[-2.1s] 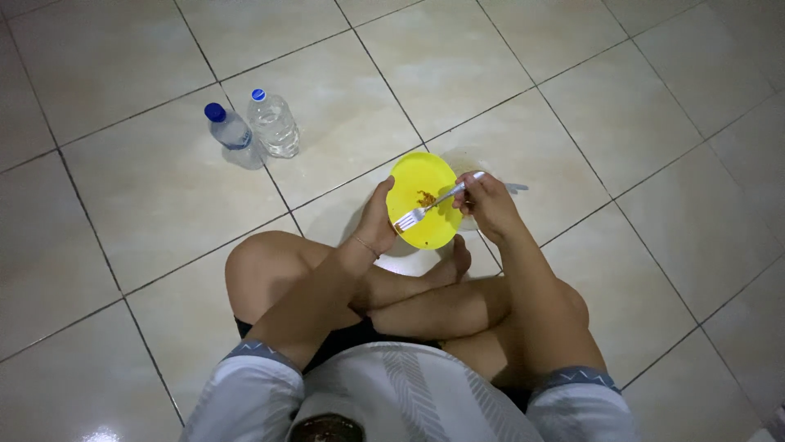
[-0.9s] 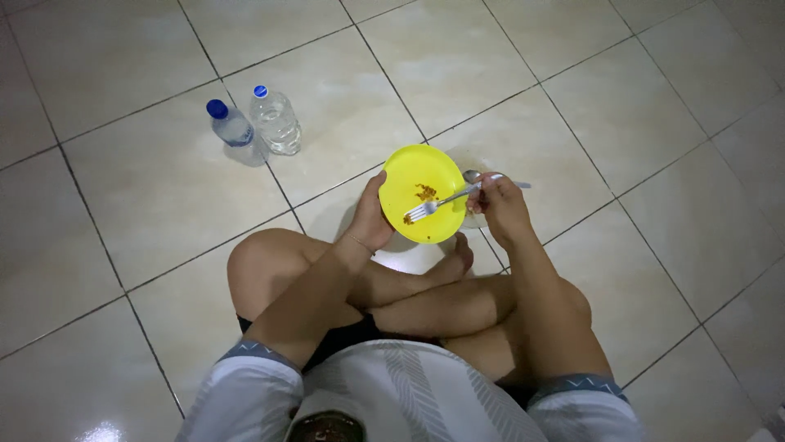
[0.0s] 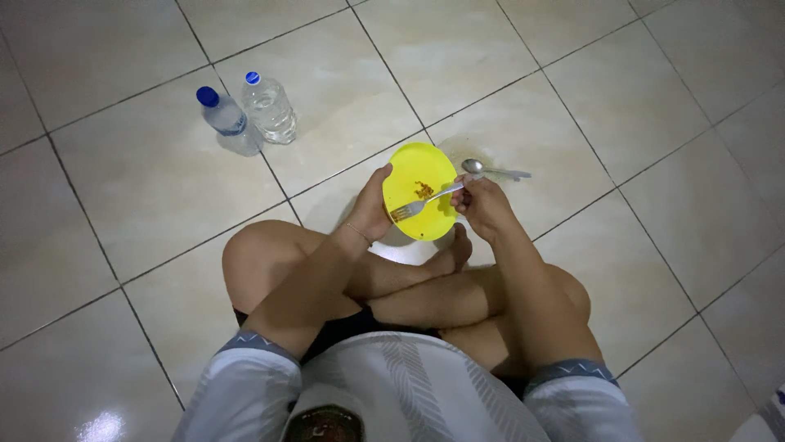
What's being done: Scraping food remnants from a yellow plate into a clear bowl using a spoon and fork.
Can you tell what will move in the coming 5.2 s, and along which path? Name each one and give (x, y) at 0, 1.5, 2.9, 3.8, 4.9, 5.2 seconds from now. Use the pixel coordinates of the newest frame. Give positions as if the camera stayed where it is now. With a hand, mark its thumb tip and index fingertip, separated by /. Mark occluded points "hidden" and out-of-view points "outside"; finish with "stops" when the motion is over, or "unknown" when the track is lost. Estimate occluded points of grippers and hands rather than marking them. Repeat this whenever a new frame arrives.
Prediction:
yellow plastic plate: (421, 192) (446, 386) (111, 342) (201, 238) (524, 186) (529, 191)
metal fork: (434, 196) outside (183, 294) (296, 217) (563, 226) (588, 230)
left hand: (388, 166)/(415, 170) (367, 329)/(412, 331) (18, 399)/(59, 344) (109, 263)/(155, 230) (475, 151)/(501, 157) (485, 156)/(508, 165)
right hand: (467, 174)/(456, 181) outside (163, 243)/(174, 252) (317, 167)/(316, 178) (618, 216)/(604, 218) (643, 214)/(627, 217)

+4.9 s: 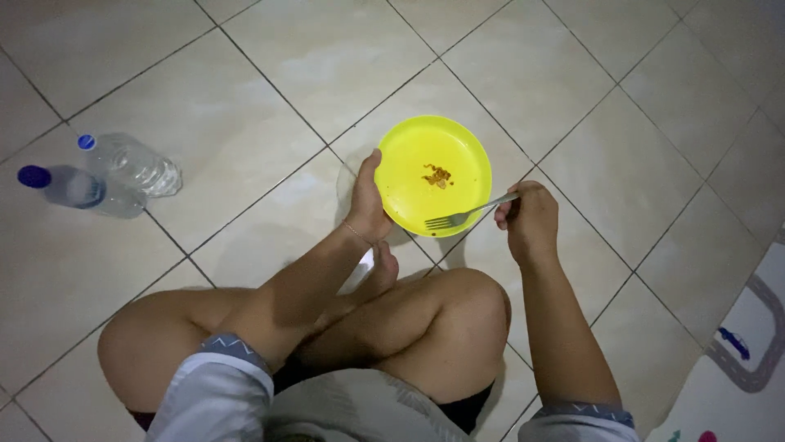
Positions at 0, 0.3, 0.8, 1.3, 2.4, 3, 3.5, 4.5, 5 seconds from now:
yellow plastic plate: (433, 177) (440, 179) (446, 179) (433, 176) (357, 178) (360, 224) (361, 249) (343, 222) (344, 220)
metal fork: (478, 207) (502, 207) (486, 214) (456, 214) (372, 205) (430, 197) (553, 313) (382, 223) (384, 221)
left hand: (375, 152)/(404, 152) (387, 154)/(416, 158) (398, 153)/(417, 159) (386, 158)/(402, 157) (307, 180)/(325, 163) (294, 218)/(330, 204) (282, 247)/(326, 233) (294, 208)/(330, 203) (293, 207)/(324, 204)
right hand: (524, 187)/(512, 191) (546, 180)/(532, 186) (526, 192)/(516, 195) (489, 202)/(483, 204) (406, 189)/(397, 195) (465, 146)/(456, 157) (552, 204)/(535, 258) (417, 189)/(407, 196) (416, 189)/(407, 197)

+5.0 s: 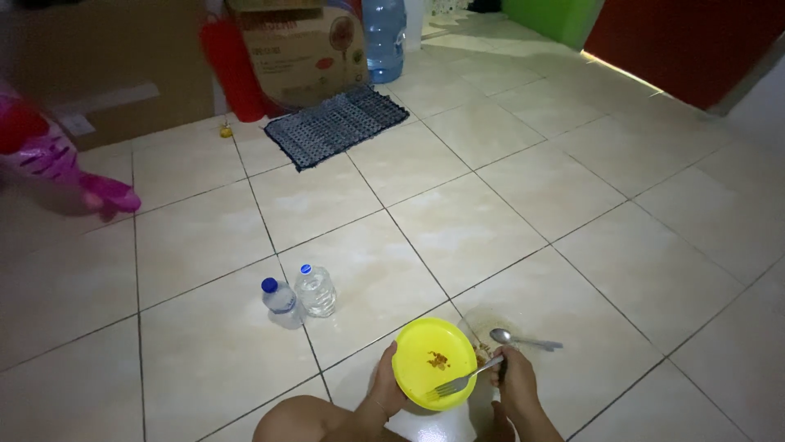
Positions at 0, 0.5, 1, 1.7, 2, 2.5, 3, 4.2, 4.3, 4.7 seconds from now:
yellow plastic plate: (434, 363) (437, 360) (427, 363) (424, 362) (425, 362) (422, 361) (422, 359) (438, 380) stops
metal fork: (472, 373) (473, 370) (479, 354) (492, 352) (490, 352) (488, 355) (477, 357) (455, 364) stops
left hand: (393, 341)/(419, 344) (396, 340)/(422, 339) (389, 349)/(409, 343) (387, 349)/(407, 345) (386, 350)/(406, 346) (384, 349)/(404, 342) (384, 346)/(404, 340) (400, 349)/(427, 355) stops
right hand: (507, 347)/(497, 354) (508, 349)/(500, 355) (515, 346)/(504, 353) (514, 345)/(507, 348) (506, 347)/(500, 348) (511, 346)/(503, 348) (506, 347)/(497, 351) (484, 354)/(473, 358) stops

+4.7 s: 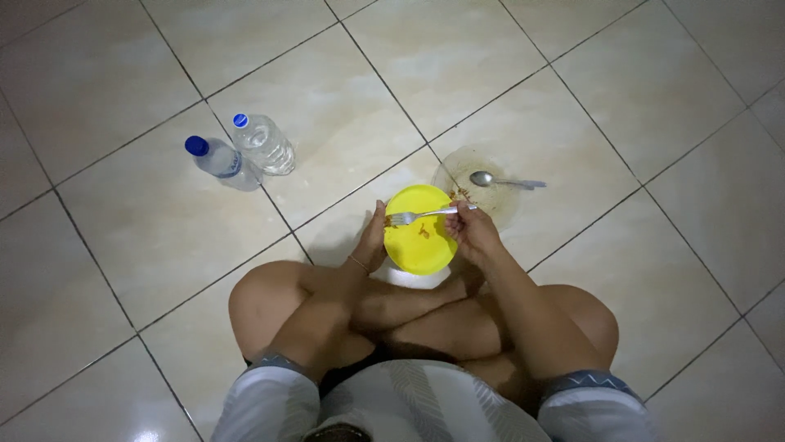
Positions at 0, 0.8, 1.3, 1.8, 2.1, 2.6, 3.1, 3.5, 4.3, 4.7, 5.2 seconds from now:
yellow plastic plate: (421, 230) (412, 214) (410, 217) (414, 223) (444, 265) (484, 323) (411, 189) (334, 172) (293, 184) (307, 182) (324, 185)
metal fork: (432, 214) (445, 201) (460, 199) (481, 204) (525, 237) outside (509, 177) (399, 153) (358, 153) (344, 165) (339, 173)
left hand: (379, 200)/(405, 203) (363, 198)/(391, 193) (363, 203)/(389, 196) (365, 210)/(391, 203) (378, 238)/(423, 235) (395, 276)/(453, 279) (340, 187)/(388, 168) (273, 196)/(295, 166) (234, 214)/(260, 185) (250, 204)/(271, 183) (267, 195)/(292, 180)
right hand: (463, 199)/(451, 205) (487, 188)/(471, 193) (504, 189)/(491, 192) (527, 188)/(514, 192) (599, 190)/(583, 207) (776, 318)/(738, 373) (593, 121)/(576, 138) (456, 127)/(439, 136) (396, 128)/(385, 136) (382, 138)/(370, 148) (371, 145)/(362, 155)

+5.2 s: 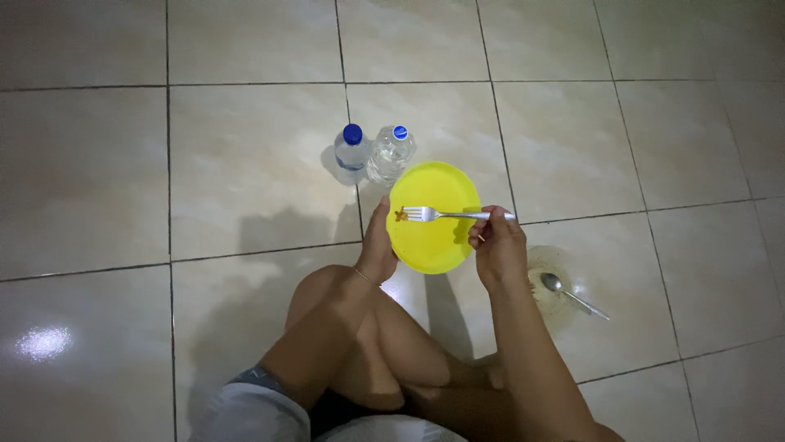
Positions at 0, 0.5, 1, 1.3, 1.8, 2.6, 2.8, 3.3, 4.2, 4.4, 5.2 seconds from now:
yellow plastic plate: (433, 217) (437, 231) (439, 233) (471, 254) (566, 334) (493, 245) (483, 240) stops
metal fork: (456, 215) (449, 220) (467, 225) (535, 248) outside (701, 307) (614, 304) (587, 314) (563, 296) (560, 299) (553, 294)
left hand: (383, 200)/(406, 198) (394, 197)/(422, 203) (393, 197)/(427, 207) (427, 209)/(454, 220) (527, 264)/(564, 295) (453, 218)/(481, 221) (446, 216)/(469, 219) (456, 209)/(478, 213) (456, 208)/(478, 212) (458, 210)/(479, 213) (454, 210)/(473, 215)
right hand: (500, 207)/(486, 211) (494, 211)/(480, 216) (510, 220)/(498, 224) (593, 241)/(578, 244) outside outside/(764, 332) (660, 315)/(647, 311) (627, 311)/(614, 312) (588, 306)/(580, 301) stops

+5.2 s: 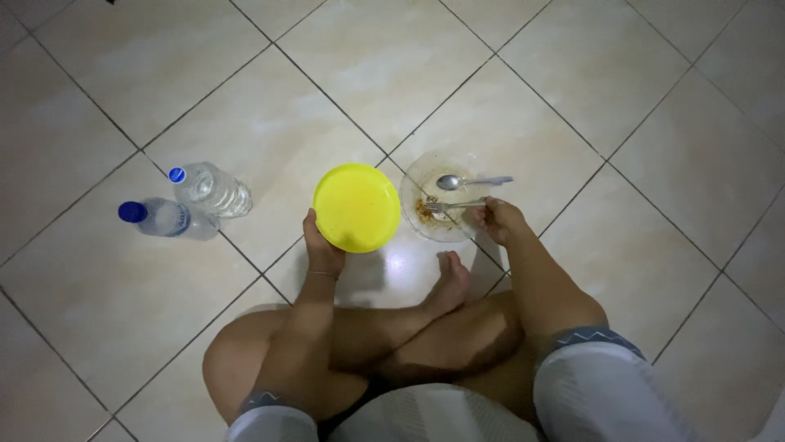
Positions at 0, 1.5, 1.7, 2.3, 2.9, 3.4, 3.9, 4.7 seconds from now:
yellow plastic plate: (357, 207) (358, 208) (357, 208) (357, 212) (365, 216) (380, 226) (388, 261) (408, 352)
metal fork: (460, 205) (460, 203) (456, 204) (461, 200) (466, 193) (449, 193) (441, 207) (529, 353)
left hand: (310, 210)/(334, 199) (312, 208)/(337, 196) (311, 211)/(335, 199) (311, 213)/(335, 201) (320, 215)/(342, 201) (326, 215)/(356, 207) (316, 247)/(356, 235) (295, 324)/(359, 300)
right hand: (491, 197)/(480, 200) (484, 193)/(476, 197) (483, 196)/(474, 198) (492, 192)/(480, 195) (500, 186)/(489, 189) (488, 168)/(478, 176) (489, 163)/(477, 175) (583, 217)/(567, 261)

